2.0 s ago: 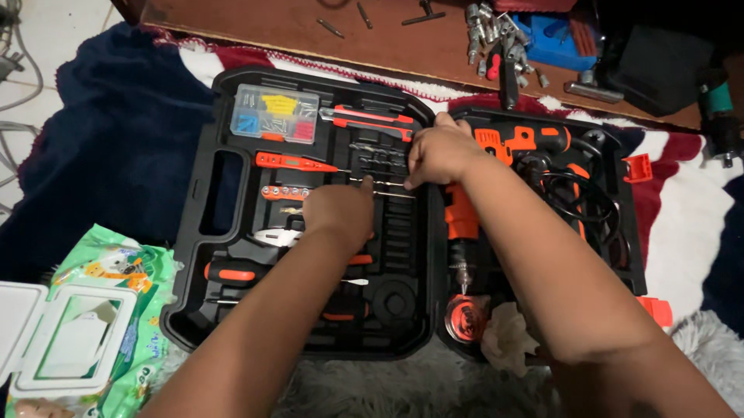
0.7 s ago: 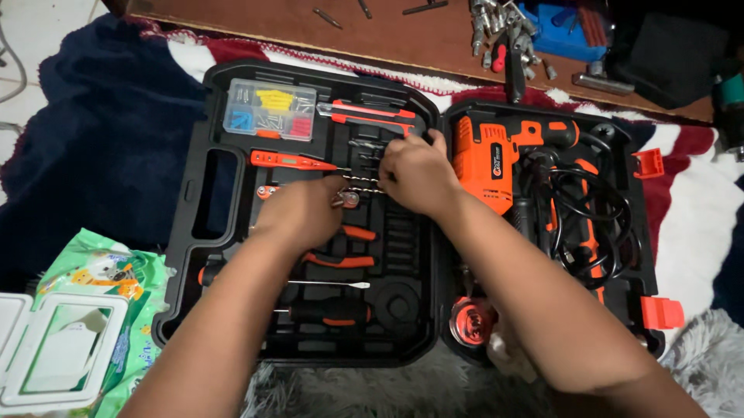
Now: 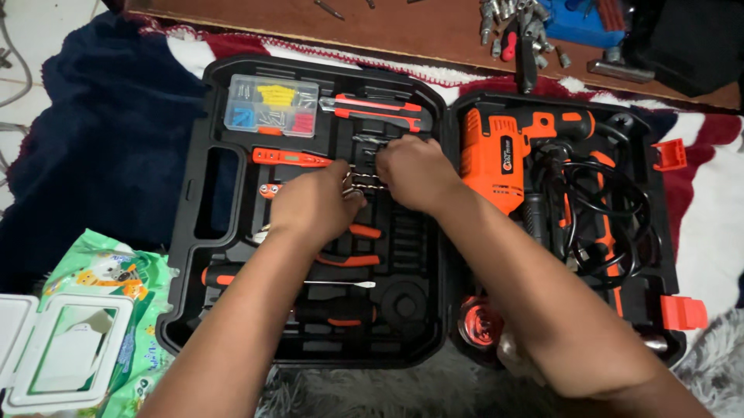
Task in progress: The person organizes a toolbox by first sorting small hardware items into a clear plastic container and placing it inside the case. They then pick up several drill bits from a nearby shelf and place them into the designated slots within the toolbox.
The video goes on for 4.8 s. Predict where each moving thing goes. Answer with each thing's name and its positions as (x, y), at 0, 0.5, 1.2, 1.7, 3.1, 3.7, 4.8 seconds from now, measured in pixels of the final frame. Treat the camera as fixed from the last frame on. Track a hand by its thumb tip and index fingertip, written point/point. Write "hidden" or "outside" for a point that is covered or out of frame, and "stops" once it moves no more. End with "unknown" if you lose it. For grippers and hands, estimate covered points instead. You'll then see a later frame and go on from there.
silver twist drill bit: (366, 175) (376, 202) (390, 242) (383, 232) (376, 185) (380, 199) (400, 175)
bunch of drill bits: (348, 189) (346, 191) (274, 301) (280, 282) (275, 278) (352, 214) (301, 205)
left hand: (360, 203)/(342, 183) (354, 203)/(339, 185) (360, 263)/(355, 248) (364, 256)/(365, 231) (356, 250)/(352, 203) (354, 213)/(358, 185) (369, 199)/(371, 188)
right hand: (385, 176)/(384, 175) (397, 158)/(396, 152) (408, 240)/(406, 242) (410, 236)/(402, 236) (403, 192)/(400, 194) (403, 208)/(398, 205) (423, 184)/(424, 171)

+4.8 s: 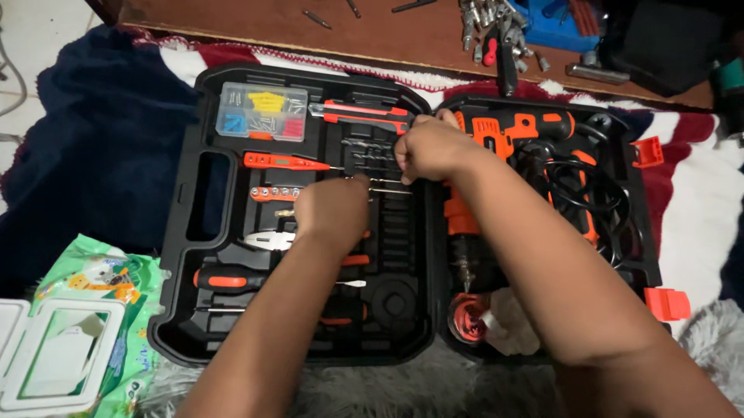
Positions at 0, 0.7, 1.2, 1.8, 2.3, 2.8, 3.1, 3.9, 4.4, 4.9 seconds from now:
silver twist drill bit: (385, 180) (354, 174) (378, 172) stops
bunch of drill bits: (286, 214) (304, 177) (353, 294) (373, 294) (370, 290) (386, 303) (390, 309) (373, 255) (338, 253) (307, 251)
left hand: (354, 204)/(356, 194) (318, 182)/(313, 171) (316, 230)/(331, 226) (315, 249)/(367, 216) (328, 252)/(383, 222) (387, 280)/(394, 239) (397, 285)/(403, 252) (370, 263)/(367, 227) (370, 229)/(369, 188) (368, 228)/(367, 188)
right hand: (408, 188)/(408, 175) (388, 197)/(369, 182) (423, 262)/(408, 246) (410, 340)/(418, 313) (404, 334)/(403, 319) (420, 308)/(419, 293) (417, 307)/(419, 296) (398, 199)/(399, 189) (398, 201)/(407, 190) (399, 206)/(406, 183)

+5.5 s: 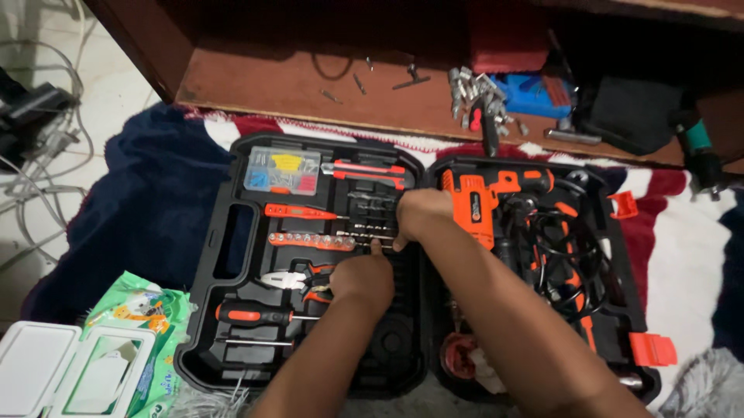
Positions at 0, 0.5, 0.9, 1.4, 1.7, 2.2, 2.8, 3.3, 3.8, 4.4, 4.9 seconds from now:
bunch of drill bits: (320, 288) (328, 179) (334, 102) (344, 90) (321, 103) (416, 163) (434, 398) (398, 342) (402, 351) (407, 361) (397, 368)
black T-shaped chuck key: (412, 80) (412, 80) (412, 80) (412, 80) (395, 73) (459, 142) (454, 318) hidden hidden hidden hidden
short silver screwdriver bit: (370, 63) (370, 63) (382, 65) (398, 67) (408, 68) hidden hidden hidden hidden hidden hidden
left hand: (376, 278)/(371, 241) (333, 137)/(337, 134) (326, 100)/(328, 100) (331, 91)/(329, 82) (369, 77)/(366, 77) (438, 167)/(432, 172) (455, 387)/(443, 384) (422, 338)/(429, 343) (429, 355)/(439, 352) (432, 361)/(443, 364) (407, 339)/(420, 338)
right hand: (400, 256)/(410, 231) (392, 257)/(404, 234) (344, 75)/(347, 49) (363, 89)/(359, 83) (407, 73)/(407, 63) (520, 182)/(497, 192) (451, 356)/(440, 350) (608, 333)/(614, 333) (572, 307)/(588, 314) (550, 295)/(572, 304) (547, 317)/(561, 313)

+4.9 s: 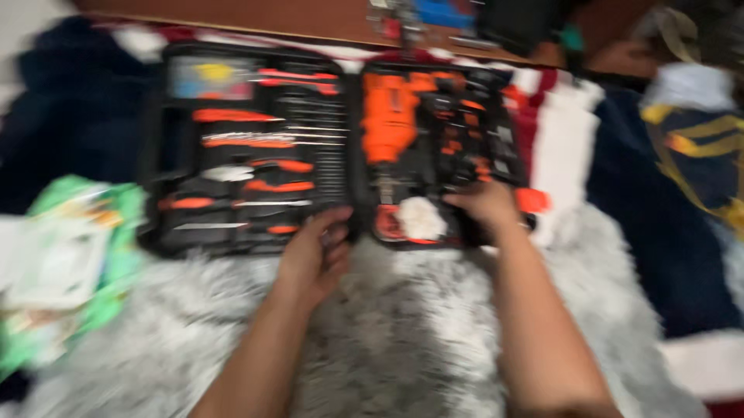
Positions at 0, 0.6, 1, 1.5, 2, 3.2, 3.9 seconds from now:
bunch of drill bits: (325, 238) (298, 230) (309, 234) (331, 247) (327, 255) stops
short silver screwdriver bit: hidden (322, 210) (321, 214) (320, 217) (318, 157) (308, 158) hidden
left hand: (332, 214)/(343, 214) (255, 195)/(300, 176) (279, 201)/(309, 182) (301, 213)/(327, 201) (292, 225)/(323, 212) (301, 226)/(328, 218) (301, 223)/(329, 216)
right hand: (448, 202)/(460, 200) (370, 149)/(312, 168) (327, 200)/(322, 175) (336, 221)/(332, 219) (326, 155)/(323, 154) (315, 163)/(326, 139) (312, 145)/(308, 145)

